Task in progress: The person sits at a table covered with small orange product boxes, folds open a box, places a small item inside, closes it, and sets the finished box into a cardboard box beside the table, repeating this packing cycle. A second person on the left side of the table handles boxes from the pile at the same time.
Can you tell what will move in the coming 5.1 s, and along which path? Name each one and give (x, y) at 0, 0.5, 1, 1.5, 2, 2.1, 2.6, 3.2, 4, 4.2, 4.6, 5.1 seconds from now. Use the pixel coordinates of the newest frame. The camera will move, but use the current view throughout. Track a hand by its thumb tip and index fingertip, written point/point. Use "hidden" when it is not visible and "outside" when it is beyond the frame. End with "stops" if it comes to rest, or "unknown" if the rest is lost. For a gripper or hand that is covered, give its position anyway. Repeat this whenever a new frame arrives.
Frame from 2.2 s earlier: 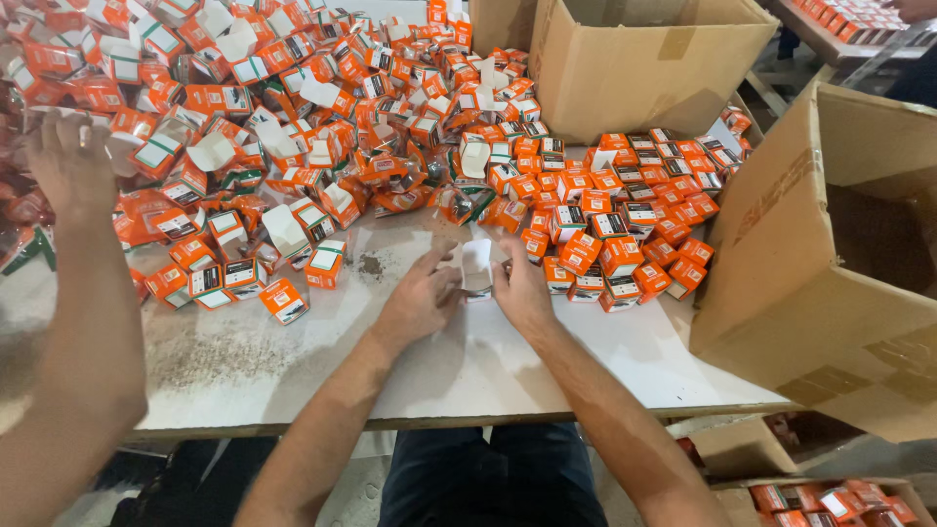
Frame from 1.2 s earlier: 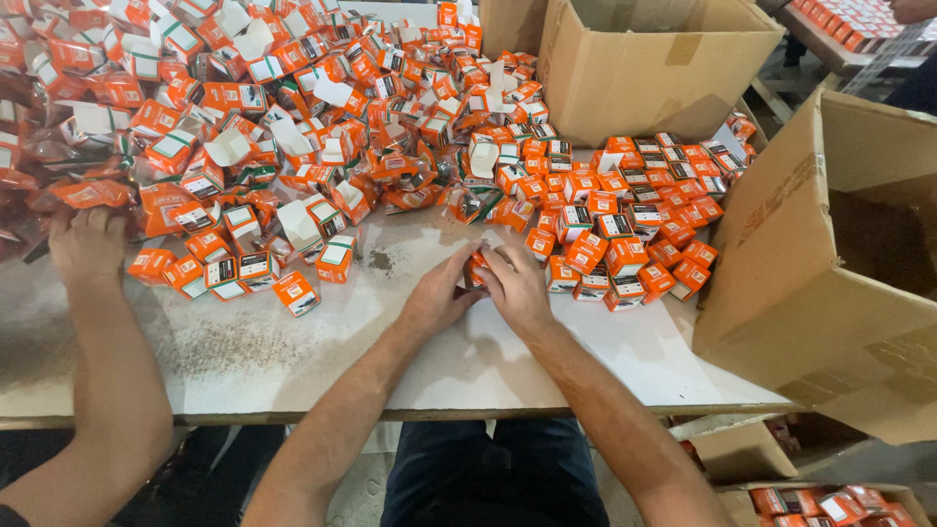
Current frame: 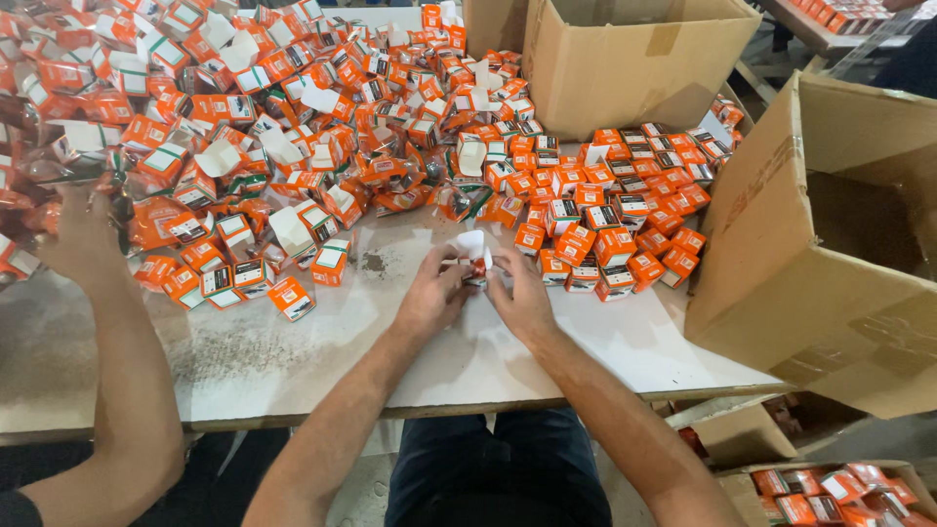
small orange product box: (473, 266) (478, 272) (475, 277) (484, 280) (480, 285) (475, 281) (474, 273) (572, 250) (592, 250) stops
small orange box with green stripe: (329, 262) (329, 262) (329, 262) (329, 262) (329, 262) (329, 262) (329, 262) (329, 262) (464, 259) (409, 245) (411, 248) (429, 261)
orange and green plastic packet: (460, 202) (460, 202) (460, 202) (460, 202) (460, 202) (460, 202) (460, 202) (460, 202) (460, 202) (458, 201) (464, 232) (472, 271)
left hand: (476, 289)/(474, 265) (475, 296)/(479, 280) (477, 292)/(462, 256) (477, 299)/(483, 266) (476, 296)/(466, 263) (479, 296)/(467, 262) (464, 295)/(469, 279) (457, 281)/(454, 265) (479, 274)/(458, 254) (439, 253)/(421, 241) (435, 255)/(408, 245) (447, 275)/(439, 256)
right hand: (484, 272)/(492, 246) (475, 270)/(484, 259) (474, 288)/(473, 264) (485, 264)/(483, 256) (472, 296)/(469, 265) (473, 288)/(472, 267) (478, 295)/(469, 273) (565, 265)/(585, 245) (484, 301)/(492, 259) (458, 226)/(456, 197) (421, 248)/(421, 229) (469, 255)/(459, 244)

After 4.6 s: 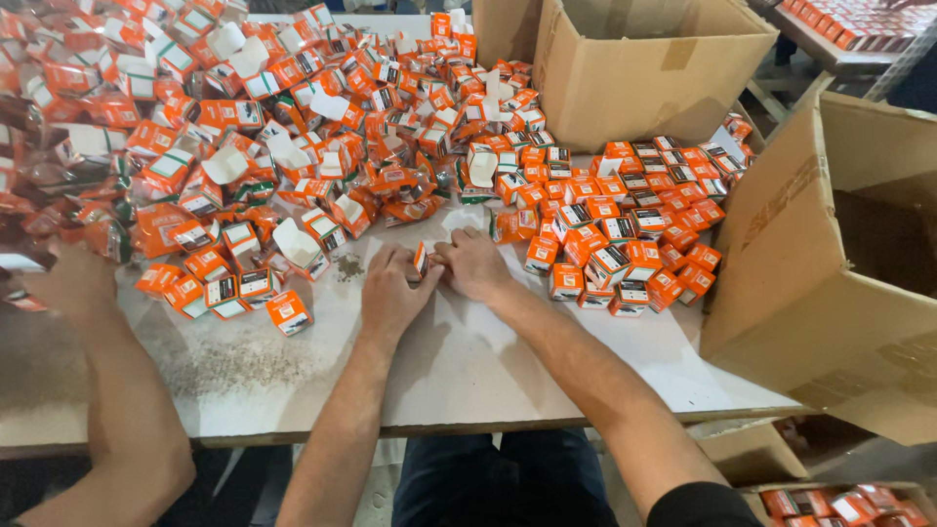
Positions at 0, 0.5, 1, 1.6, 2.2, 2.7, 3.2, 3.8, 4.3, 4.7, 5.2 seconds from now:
small orange box with green stripe: (419, 259) (437, 272) (462, 284) (471, 277) (468, 278) (457, 278) (465, 283) (461, 277) (461, 277) (469, 274) (470, 273)
orange and green plastic packet: (473, 243) (480, 283) (488, 279) (498, 275) (495, 286) (497, 266) (467, 287) hidden hidden hidden hidden
left hand: (442, 266)/(415, 255) (454, 287)/(447, 267) (479, 306)/(455, 279) (457, 296)/(464, 275) (472, 299)/(465, 271) (465, 302)/(464, 257) (469, 304)/(473, 265) (474, 303)/(469, 270) (462, 301)/(457, 273) (471, 302)/(469, 282) (470, 293)/(469, 274)
right hand: (429, 258)/(429, 239) (477, 267)/(467, 255) (487, 264)/(481, 258) (483, 269)/(486, 253) (472, 282)/(479, 248) (477, 274)/(499, 238) (475, 281)/(475, 268) (472, 287)/(472, 272) (459, 294)/(464, 277) (470, 287)/(483, 254) (471, 278)/(467, 267)

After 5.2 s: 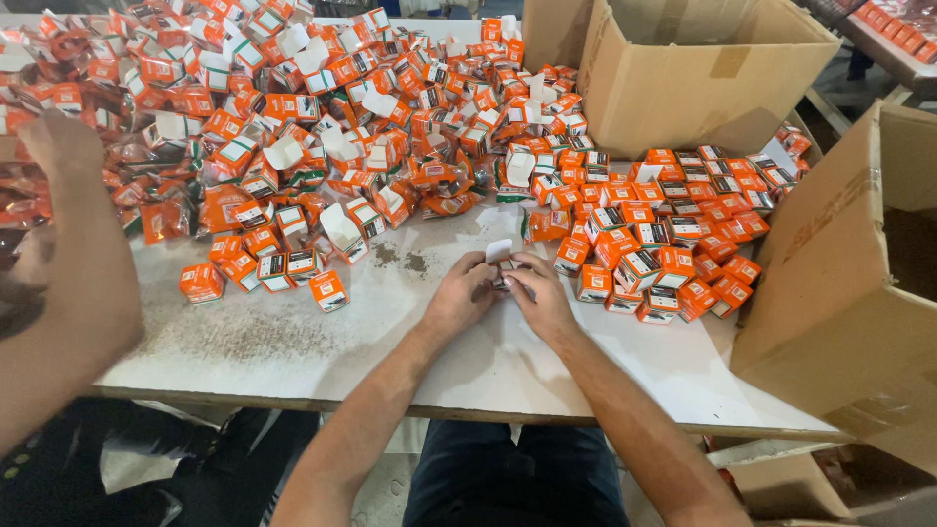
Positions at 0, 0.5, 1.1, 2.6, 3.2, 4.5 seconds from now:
small orange box with green stripe: (501, 269) (511, 284) (505, 281) (595, 257) hidden hidden
small orange box with white flap: (518, 167) (518, 167) (518, 167) (518, 167) (518, 167) (513, 189)
orange plastic packet: (546, 225) (546, 225) (546, 225) (550, 233) (493, 278) (501, 273)
left hand: (500, 291)/(500, 271) (503, 301)/(502, 274) (500, 296)/(501, 274) (559, 249)/(564, 222) (463, 206)/(489, 220) (501, 192)/(500, 176)
right hand: (502, 275)/(499, 264) (509, 278)/(501, 263) (506, 283)/(510, 276) (581, 266)/(605, 259) (478, 288)/(482, 258) (492, 266)/(505, 283)

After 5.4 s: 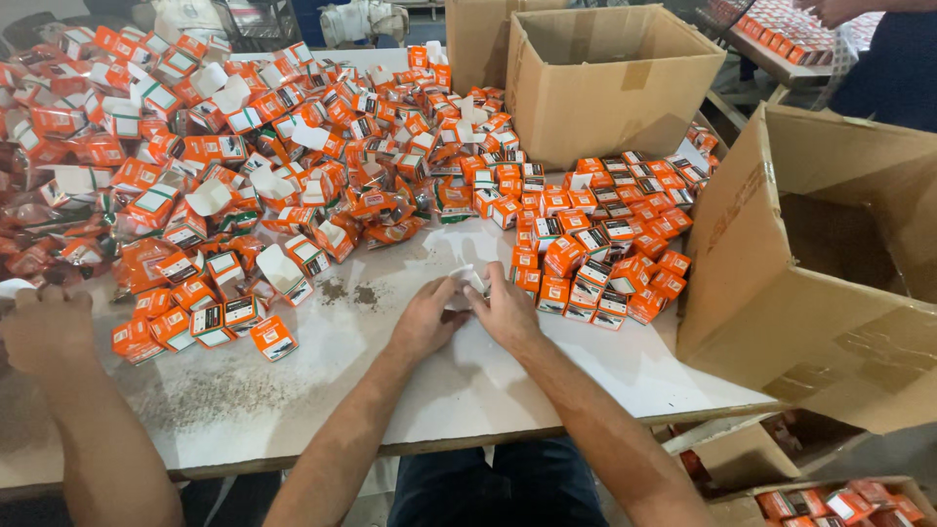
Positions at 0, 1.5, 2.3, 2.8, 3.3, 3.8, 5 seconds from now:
small orange box with white flap: (461, 288) (458, 293) (462, 289) (468, 284) (466, 288) (471, 305) (519, 281)
left hand: (470, 314)/(460, 281) (472, 322)/(468, 276) (472, 322)/(466, 279) (464, 312)/(461, 283) (468, 315)/(462, 285) (478, 319)/(462, 288) (436, 295)/(439, 277)
right hand: (465, 288)/(484, 272) (468, 291)/(474, 283) (461, 312)/(466, 293) (465, 303)/(468, 287) (462, 302)/(463, 281) (476, 305)/(465, 288) (510, 296)/(520, 272)

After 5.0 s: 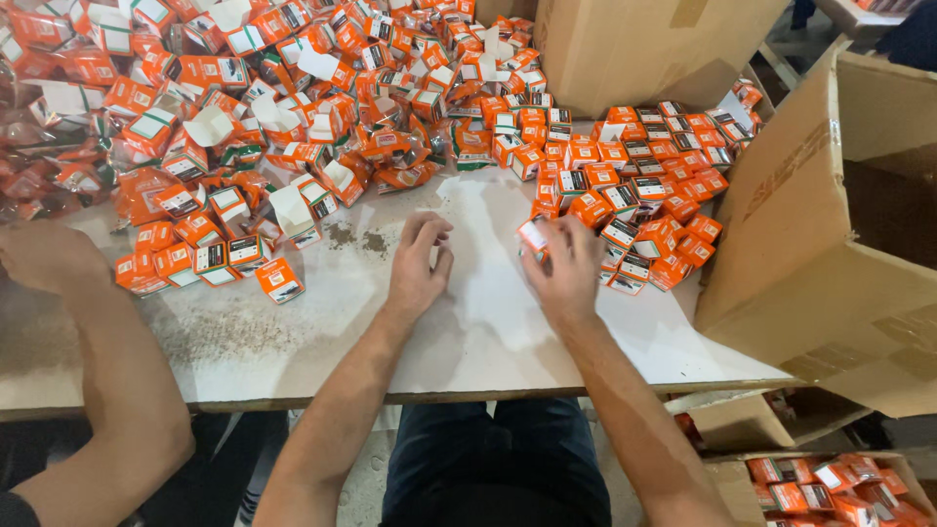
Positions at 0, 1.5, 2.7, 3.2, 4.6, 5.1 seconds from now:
small orange box with white flap: (344, 179) (342, 178) (481, 261) (439, 245) (472, 264) (476, 262)
orange plastic packet: hidden (459, 300) (485, 291) (483, 262) (478, 272) (476, 276)
left hand: (447, 246)/(450, 227) (360, 186)/(343, 167) (479, 306)/(463, 275) (452, 260)/(437, 225) (480, 296)/(477, 244) (478, 291)/(465, 249)
right hand: (523, 252)/(537, 227) (450, 321)/(449, 293) (494, 252)/(500, 250) (484, 284)/(489, 239) (485, 261)/(485, 246) (481, 283)/(481, 260)

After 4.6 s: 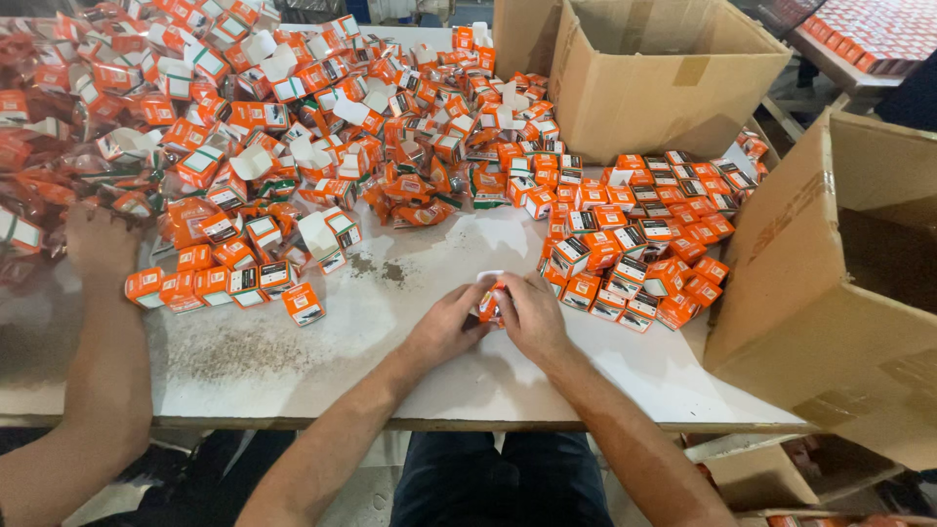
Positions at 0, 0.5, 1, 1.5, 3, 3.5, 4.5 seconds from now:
small orange box with white flap: (485, 297) (489, 295) (493, 291) (492, 295) (510, 297) (595, 281) hidden
left hand: (491, 329)/(491, 279) (490, 325)/(478, 283) (482, 321)/(485, 298) (489, 322)/(486, 300) (463, 303)/(463, 289) (466, 290)/(465, 281) (455, 286)/(463, 276)
right hand: (498, 295)/(498, 281) (493, 317)/(493, 295) (488, 315)/(504, 277) (495, 305)/(495, 289) (508, 314)/(512, 287) (586, 284)/(591, 266) (502, 325)/(506, 305)

